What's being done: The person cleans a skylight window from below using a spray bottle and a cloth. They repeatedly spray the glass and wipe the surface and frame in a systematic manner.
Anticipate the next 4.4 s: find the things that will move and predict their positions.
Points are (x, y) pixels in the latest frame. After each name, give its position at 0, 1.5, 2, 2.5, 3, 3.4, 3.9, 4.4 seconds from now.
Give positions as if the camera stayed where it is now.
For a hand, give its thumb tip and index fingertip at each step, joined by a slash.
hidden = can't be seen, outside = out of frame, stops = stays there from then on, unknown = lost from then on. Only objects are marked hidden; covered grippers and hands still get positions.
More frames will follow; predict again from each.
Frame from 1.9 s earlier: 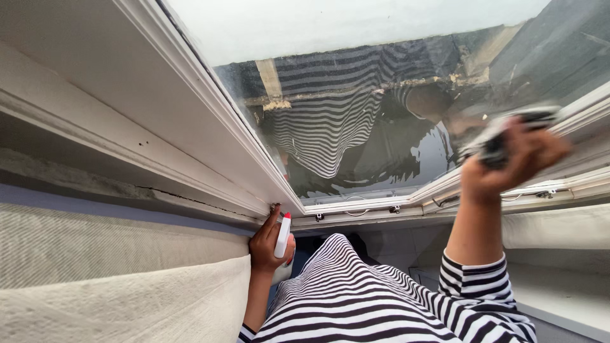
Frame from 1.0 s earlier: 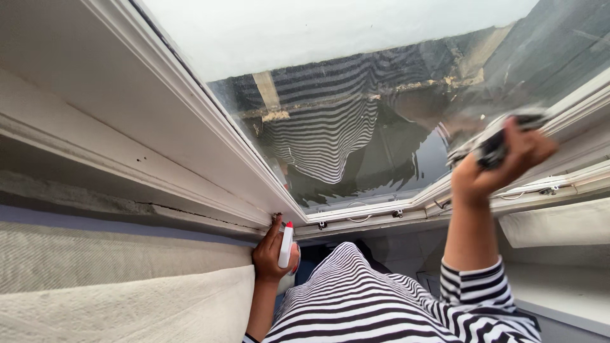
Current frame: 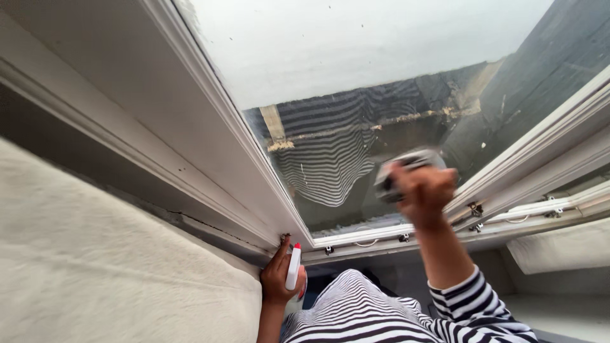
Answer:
black-and-white checked cloth: (404, 171) (324, 160) (348, 204) (387, 157) (478, 121) (323, 179) (531, 116) (576, 101)
right hand: (392, 174)/(393, 163) (307, 175)/(295, 162) (327, 211)/(314, 205) (369, 181)/(380, 153) (468, 115)/(487, 107) (312, 185)/(310, 179) (532, 115)/(546, 108) (577, 100)/(590, 96)

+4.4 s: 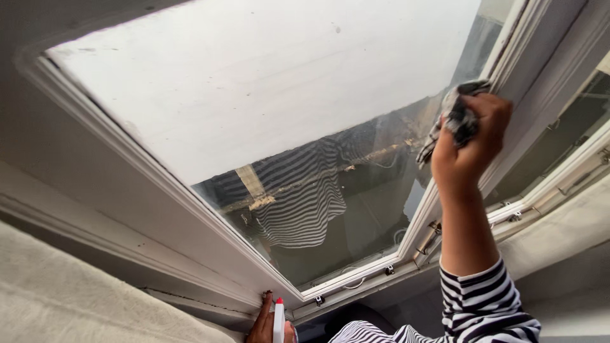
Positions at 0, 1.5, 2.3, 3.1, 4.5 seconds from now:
black-and-white checked cloth: (456, 118) (379, 188) (387, 196) (372, 207) (311, 245)
white spray bottle with red nozzle: (279, 326) (302, 324) (308, 322) (305, 323) (300, 326)
left hand: (288, 306)/(278, 297) (299, 306)/(287, 298) (306, 306)/(290, 294) (302, 305)/(283, 294) (299, 309)/(278, 292)
right hand: (455, 117)/(463, 112) (366, 201)/(378, 188) (380, 198)/(388, 193) (367, 214)/(371, 203) (307, 254)/(299, 249)

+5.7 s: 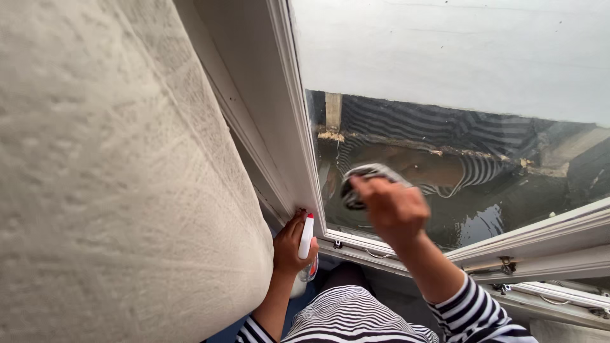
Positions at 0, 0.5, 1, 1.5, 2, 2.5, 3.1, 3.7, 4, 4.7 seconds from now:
black-and-white checked cloth: (367, 180) (388, 228) (436, 207) (491, 202) (433, 234) (451, 220) (473, 214) (481, 210) (439, 226) (417, 220)
right hand: (360, 187)/(362, 181) (371, 229)/(365, 219) (412, 209)/(433, 198) (473, 204)/(489, 201) (429, 239)/(433, 229) (441, 216)/(453, 216) (467, 210)/(480, 213) (480, 217)/(487, 210) (429, 221)/(441, 219) (408, 222)/(406, 216)

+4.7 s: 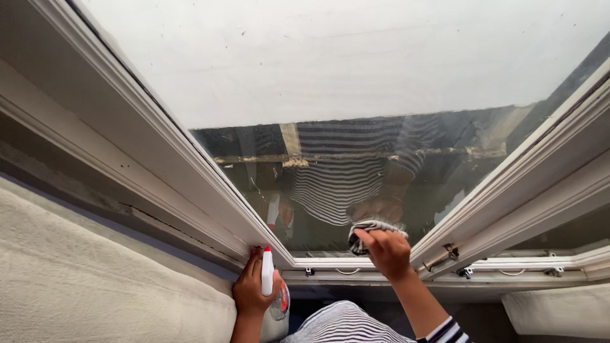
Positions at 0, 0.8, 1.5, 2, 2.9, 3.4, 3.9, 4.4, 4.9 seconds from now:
black-and-white checked cloth: (371, 232) (340, 238) (313, 226) (281, 187) (284, 202) (283, 199) (367, 159) (299, 181) (437, 204)
left hand: (277, 272)/(263, 251) (283, 276)/(271, 251) (286, 275)/(278, 252) (276, 274)/(268, 249) (271, 285)/(264, 264) (274, 278)/(266, 258) stops
right hand: (363, 235)/(360, 231) (328, 244)/(318, 236) (296, 236)/(286, 227) (260, 198)/(253, 187) (266, 211)/(255, 204) (269, 208)/(257, 199) (359, 172)/(366, 156) (290, 189)/(283, 179) (440, 202)/(445, 199)

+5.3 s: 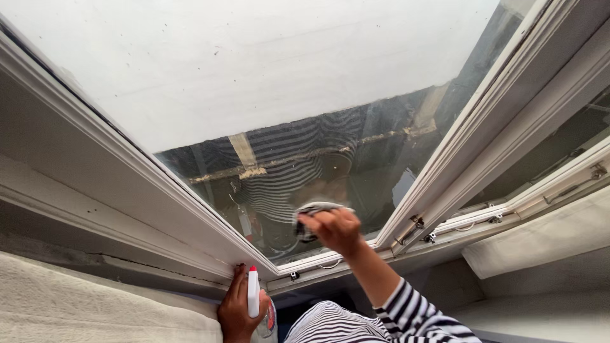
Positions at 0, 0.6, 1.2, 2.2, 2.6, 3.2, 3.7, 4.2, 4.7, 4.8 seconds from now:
black-and-white checked cloth: (316, 214) (310, 210) (295, 186) (384, 219) (394, 179) (369, 209) (353, 231) (309, 233) (341, 203) (311, 223)
right hand: (304, 221)/(304, 214) (302, 218)/(301, 209) (284, 197)/(284, 185) (380, 217)/(384, 212) (389, 180)/(395, 179) (360, 215)/(367, 208) (341, 235)/(338, 232) (298, 244)/(291, 240) (328, 209)/(336, 201) (298, 232)/(298, 227)

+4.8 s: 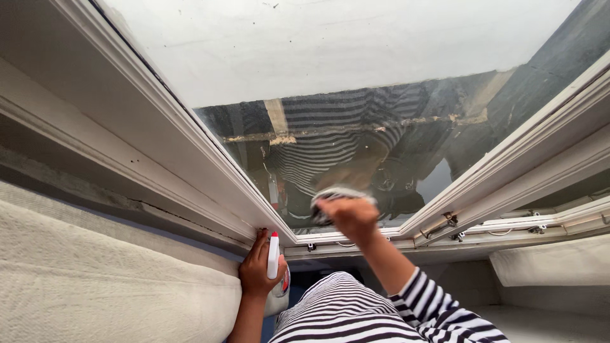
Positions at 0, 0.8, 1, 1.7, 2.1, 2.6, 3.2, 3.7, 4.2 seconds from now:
black-and-white checked cloth: (336, 200) (374, 213) (405, 200) (406, 193) (369, 218) (325, 224) (334, 219) (401, 198) (408, 200)
right hand: (322, 207)/(323, 202) (364, 216)/(358, 211) (394, 198)/(398, 194) (397, 201)/(402, 193) (359, 224)/(348, 218) (322, 235)/(307, 227) (331, 230)/(316, 222) (398, 202)/(398, 194) (407, 205)/(408, 192)

